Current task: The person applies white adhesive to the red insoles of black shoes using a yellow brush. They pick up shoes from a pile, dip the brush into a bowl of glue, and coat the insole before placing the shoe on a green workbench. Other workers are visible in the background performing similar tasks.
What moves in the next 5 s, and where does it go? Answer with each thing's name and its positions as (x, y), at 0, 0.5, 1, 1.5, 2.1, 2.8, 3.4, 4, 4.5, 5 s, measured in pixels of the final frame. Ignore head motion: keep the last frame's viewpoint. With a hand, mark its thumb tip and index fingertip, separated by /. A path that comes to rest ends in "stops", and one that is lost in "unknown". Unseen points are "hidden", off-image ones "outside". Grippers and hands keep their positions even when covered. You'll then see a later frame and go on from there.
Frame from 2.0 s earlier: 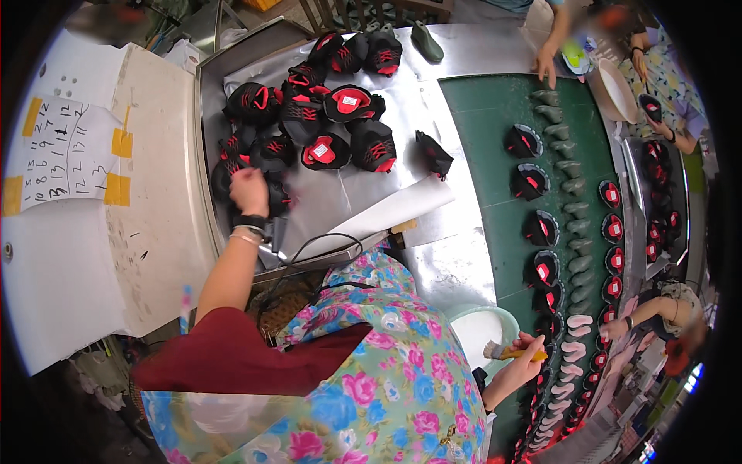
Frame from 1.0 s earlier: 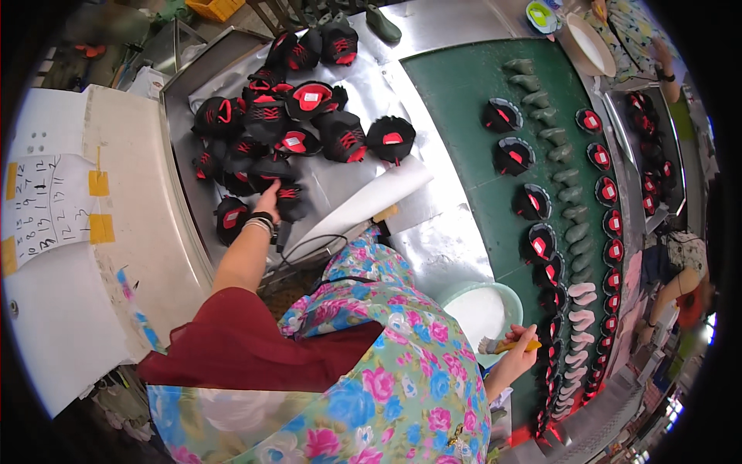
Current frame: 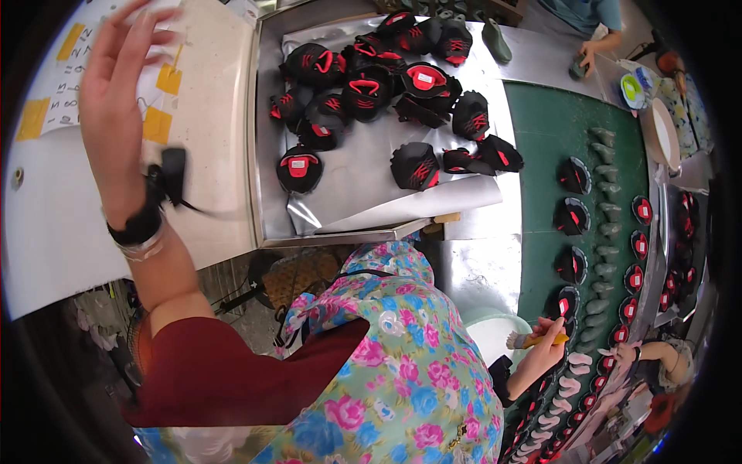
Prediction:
yellow-handled glue brush: (536, 340) (537, 338) (537, 332) (536, 335) (559, 288) (500, 387) (483, 379) (473, 391) (501, 413) (501, 378)
black and red shoe upper: (299, 169) (298, 173) (394, 143) (460, 182) (567, 267) (469, 337) (480, 328) (494, 351) (494, 329) (506, 302)
left hand: (145, 28)/outside (307, 154)/(289, 133) (382, 145)/(384, 148) outside (519, 272)/(555, 242) (447, 314)/(463, 323) (471, 307)/(492, 305) (492, 335)/(511, 335) (501, 304)/(494, 320) (507, 277)/(509, 288)
right hand: (562, 321)/(544, 325) (564, 318)/(545, 323) (561, 311)/(544, 316) (556, 314)/(543, 313) (551, 270)/(558, 269) (510, 386)/(498, 386) (481, 377)/(485, 378) (480, 392)/(471, 390) (501, 412)/(502, 409) (511, 379)/(502, 379)

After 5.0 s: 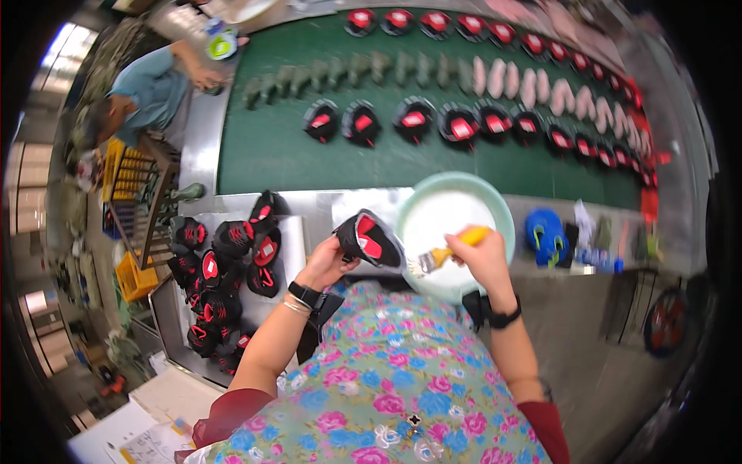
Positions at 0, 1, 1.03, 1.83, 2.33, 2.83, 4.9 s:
yellow-handled glue brush: (448, 251) (378, 190) (374, 189) (353, 252) (393, 309) (467, 250) (424, 242)
black and red shoe upper: (369, 239) (294, 132) stops
black and red shoe upper: (267, 209) (260, 201) (259, 192) (319, 231) (370, 278) (369, 331) (364, 259)
left hand: (347, 235)/(359, 232) (273, 208)/(266, 202) (271, 203)/(266, 198) (324, 271)/(317, 213) (343, 297)/(348, 244) (348, 319)/(360, 311) (352, 238)/(362, 245)
right hand: (449, 239)/(452, 247) (359, 189)/(369, 203) (354, 191)/(363, 200) (339, 280)/(327, 244) (380, 321)/(368, 299) (460, 247)/(466, 247) (419, 241)/(426, 243)

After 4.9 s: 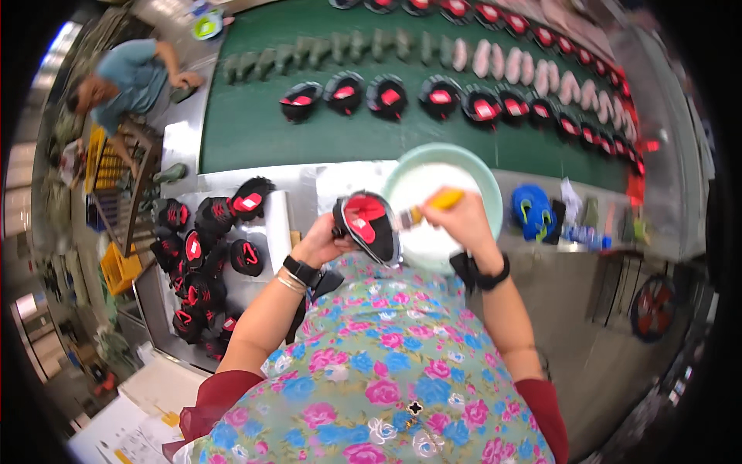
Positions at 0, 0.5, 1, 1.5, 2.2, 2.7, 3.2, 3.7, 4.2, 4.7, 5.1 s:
yellow-handled glue brush: (427, 209) (420, 178) (415, 156) (377, 152) (364, 145) (357, 159) (358, 169) (359, 179) (359, 189) (468, 205) (486, 215)
black and red shoe upper: (366, 226) (271, 114) (299, 101) stops
black and red shoe upper: (250, 198) (250, 198) (269, 205) (284, 155) (318, 139) (323, 146) (301, 138) (298, 142) (320, 173) (366, 283) (407, 323)
left hand: (348, 208)/(358, 215) (267, 131)/(257, 128) (283, 229)/(265, 195) (295, 169)/(307, 166) (321, 181)/(324, 145) (341, 182)/(330, 143) (329, 172)/(319, 136) (324, 176)/(314, 142) (331, 197)/(323, 166) (356, 288)/(374, 256) (367, 322)/(371, 292)
right hand: (422, 208)/(428, 210) (425, 168)/(426, 173) (396, 154)/(397, 167) (355, 156)/(360, 142) (340, 170)/(346, 143) (334, 159)/(344, 142) (323, 145)/(331, 136) (323, 143)/(328, 141) (347, 175)/(347, 176) (480, 185)/(478, 198) (482, 217)/(485, 213)

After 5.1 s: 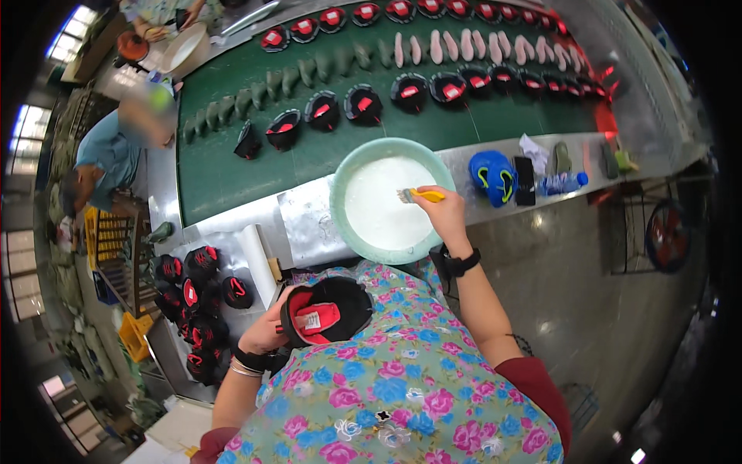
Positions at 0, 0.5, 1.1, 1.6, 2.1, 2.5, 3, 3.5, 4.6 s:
yellow-handled glue brush: (421, 195) (415, 205) (412, 212) (412, 190) (368, 201) (360, 183) (335, 157) (279, 172) (279, 214)
black and red shoe upper: (326, 311) (355, 234) (366, 213) (344, 211) (329, 233) (241, 166) (256, 139) stops
black and red shoe upper: (201, 263) (201, 263) (201, 263) (201, 263) (201, 263) (201, 263) (194, 270) (214, 224) (246, 220)
left hand: (307, 320)/(313, 293) (338, 244)/(339, 221) (349, 220)/(352, 196) (321, 213)/(333, 212) (303, 222)/(308, 226) (238, 177)/(227, 172) (215, 243)/(192, 240) (213, 231)/(214, 219) (268, 233)/(261, 190)
right hand: (416, 198)/(420, 194) (412, 210)/(413, 201) (403, 210)/(415, 214) (405, 190)/(410, 187) (358, 200)/(368, 201) (359, 179)/(366, 184) (322, 139)/(330, 155) (259, 171)/(273, 180) (266, 208)/(281, 217)

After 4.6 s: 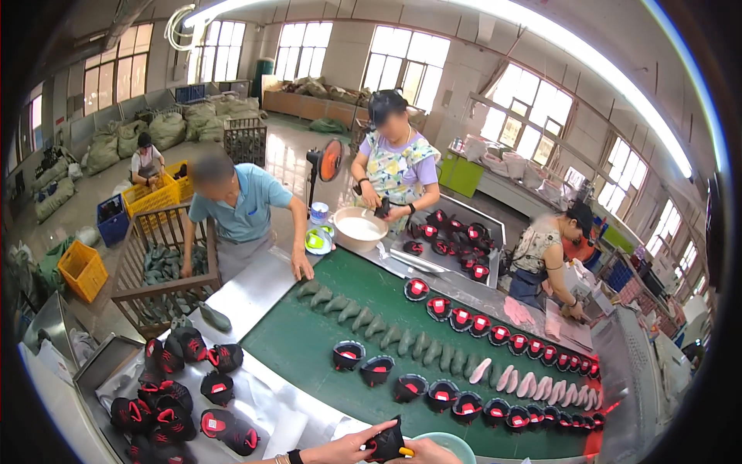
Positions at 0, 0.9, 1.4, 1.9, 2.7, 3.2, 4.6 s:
yellow-handled glue brush: (405, 451) outside outside outside outside (441, 451) (412, 430)
black and red shoe upper: (386, 441) outside outside outside (436, 461) outside (352, 344)
black and red shoe upper: (225, 357) (225, 357) (225, 357) (225, 357) (225, 357) (225, 357) (239, 345)
left hand: (372, 453)/(394, 425) outside outside outside/(405, 460) (405, 459)/(417, 444) (378, 451)/(392, 460) (242, 362)/(229, 340)
right hand: (400, 442)/(400, 453) outside outside outside outside (435, 456)/(436, 449) (407, 417)/(403, 429)

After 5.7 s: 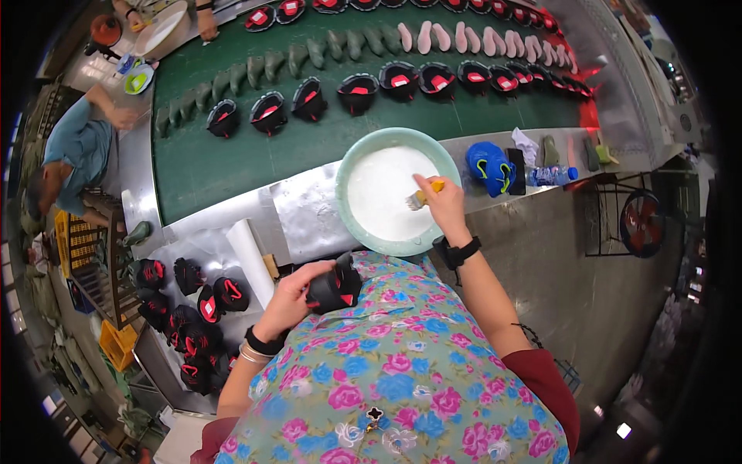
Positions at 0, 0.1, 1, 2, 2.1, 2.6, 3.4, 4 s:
yellow-handled glue brush: (424, 194) (417, 198) (426, 212) (368, 185) (370, 204) (351, 176) (247, 188) (299, 236)
black and red shoe upper: (334, 285) (337, 269) (380, 213) (330, 237) (311, 228) (211, 132) stops
black and red shoe upper: (188, 275) (188, 275) (188, 275) (188, 275) (188, 275) (188, 275) (217, 204) (275, 221)
left hand: (322, 290)/(331, 266) (318, 282)/(322, 244) (354, 213)/(356, 190) (314, 222)/(335, 220) (288, 222)/(299, 215) (219, 156)/(210, 157) (212, 218)/(206, 217) (274, 252)/(256, 203)
right hand: (418, 184)/(423, 186) (409, 197)/(414, 196) (420, 208)/(425, 214) (358, 187)/(365, 186) (364, 195)/(374, 198) (347, 165)/(355, 169) (243, 191)/(235, 183) (296, 259)/(289, 235)

